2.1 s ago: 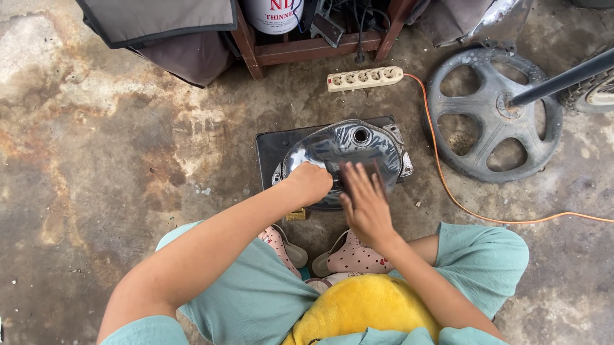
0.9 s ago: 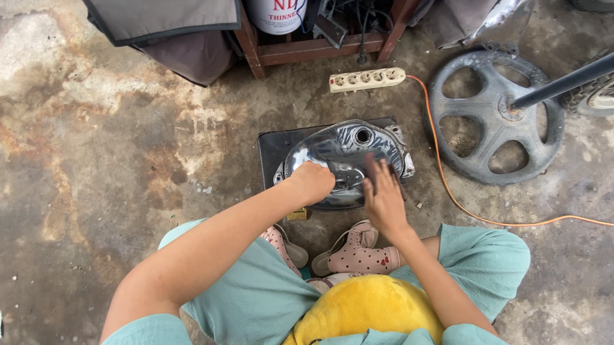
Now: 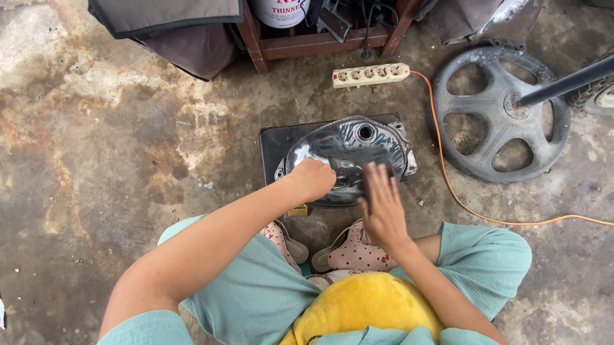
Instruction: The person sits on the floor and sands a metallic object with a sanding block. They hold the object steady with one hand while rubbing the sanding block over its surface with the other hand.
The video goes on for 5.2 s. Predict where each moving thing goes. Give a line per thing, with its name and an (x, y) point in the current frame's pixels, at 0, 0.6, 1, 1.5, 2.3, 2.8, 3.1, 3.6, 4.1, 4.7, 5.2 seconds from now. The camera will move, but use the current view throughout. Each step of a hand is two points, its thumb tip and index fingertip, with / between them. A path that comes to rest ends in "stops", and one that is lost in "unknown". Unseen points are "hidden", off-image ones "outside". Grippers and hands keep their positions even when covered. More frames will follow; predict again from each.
dark brown sanding block: (378, 181) (388, 168) (389, 176) (374, 188) (378, 181) (390, 169) (384, 171) (383, 178) (369, 185) (385, 181) (370, 184)
right hand: (358, 196)/(366, 169) (374, 180)/(384, 155) (369, 189)/(376, 162) (352, 210)/(355, 180) (359, 197)/(365, 169) (376, 182)/(384, 157) (372, 182)/(377, 156) (366, 191)/(373, 163) (351, 205)/(354, 177) (369, 195)/(378, 167) (352, 203)/(356, 176)

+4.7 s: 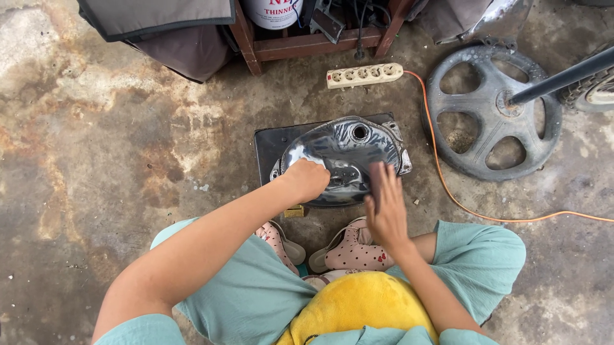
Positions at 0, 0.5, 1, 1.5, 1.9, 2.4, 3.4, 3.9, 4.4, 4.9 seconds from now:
dark brown sanding block: (382, 180) (367, 183) (381, 171) (376, 178) (372, 181) (370, 179) (364, 185) (376, 172) (377, 171) (365, 187)
right hand: (366, 195)/(374, 167) (349, 202)/(352, 176) (371, 185)/(377, 160) (364, 191)/(369, 163) (358, 197)/(363, 168) (353, 197)/(357, 171) (351, 202)/(348, 179) (368, 184)/(369, 161) (367, 184)/(372, 160) (351, 206)/(350, 181)

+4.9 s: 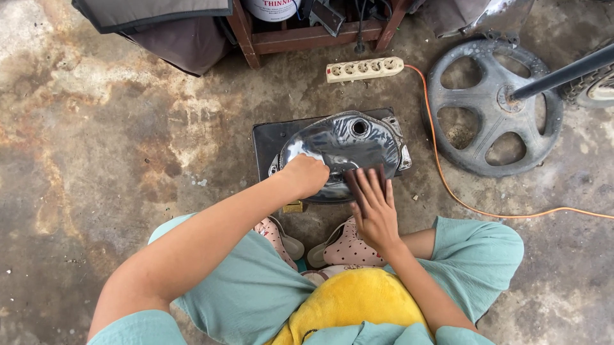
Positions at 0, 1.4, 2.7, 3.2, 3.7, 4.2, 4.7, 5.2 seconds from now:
dark brown sanding block: (366, 183) (370, 176) (382, 166) (368, 181) (373, 175) (381, 168) (365, 184) (376, 170)
right hand: (351, 202)/(350, 177) (361, 191)/(362, 166) (375, 178)/(379, 157) (355, 198)/(355, 174) (363, 188)/(363, 164) (370, 181)/(375, 156) (352, 204)/(349, 179) (366, 181)/(367, 159)

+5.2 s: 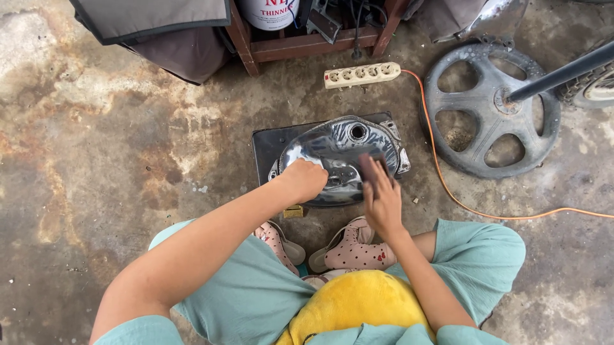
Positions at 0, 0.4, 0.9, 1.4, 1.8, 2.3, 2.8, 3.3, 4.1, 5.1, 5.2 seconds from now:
dark brown sanding block: (374, 172) (381, 169) (365, 178) (370, 172) (369, 167) (356, 173) (365, 168) (365, 166) (358, 177) stops
right hand: (365, 183)/(365, 161) (371, 177)/(375, 157) (350, 194)/(351, 171) (357, 182)/(359, 161) (361, 176)/(362, 159) (347, 187)/(346, 167) (357, 178)/(356, 161) (356, 180)/(355, 159) (346, 193)/(343, 171) (350, 192)/(349, 171) (349, 192)/(349, 172)

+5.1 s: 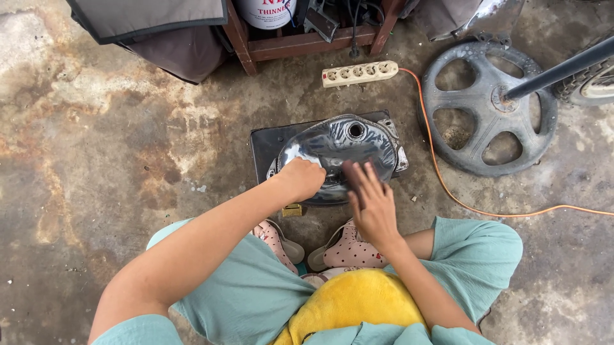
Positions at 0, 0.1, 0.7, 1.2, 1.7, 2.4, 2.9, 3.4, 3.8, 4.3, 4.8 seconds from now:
dark brown sanding block: (360, 177) (358, 178) (361, 177) (371, 171) (373, 168) (375, 168) (367, 186) (383, 173) (386, 171) (368, 186) (376, 173)
right hand: (349, 192)/(349, 171) (348, 193)/(349, 172) (349, 192)/(349, 171) (362, 181)/(362, 164) (363, 180)/(366, 159) (366, 179)/(370, 159) (351, 203)/(351, 179) (375, 181)/(382, 166) (378, 183)/(385, 161) (357, 202)/(355, 178) (369, 184)/(370, 163)

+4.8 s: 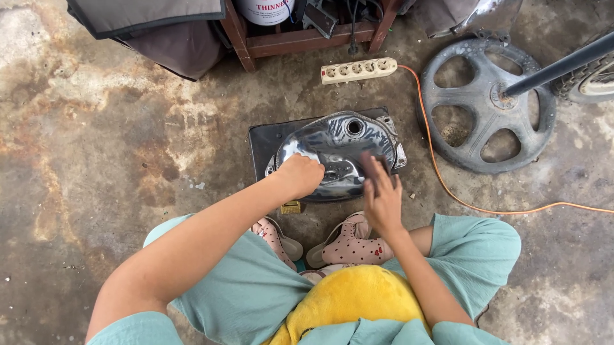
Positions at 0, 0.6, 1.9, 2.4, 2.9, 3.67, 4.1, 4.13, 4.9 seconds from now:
dark brown sanding block: (375, 170) (361, 174) (363, 177) (375, 170) (371, 176) (367, 181) (364, 183) (363, 183) (357, 185)
right hand: (368, 181)/(369, 160) (349, 190)/(346, 169) (349, 195)/(349, 174) (368, 181)/(367, 163) (362, 190)/(364, 167) (356, 196)/(357, 173) (351, 198)/(350, 176) (353, 196)/(352, 175) (345, 202)/(340, 178)

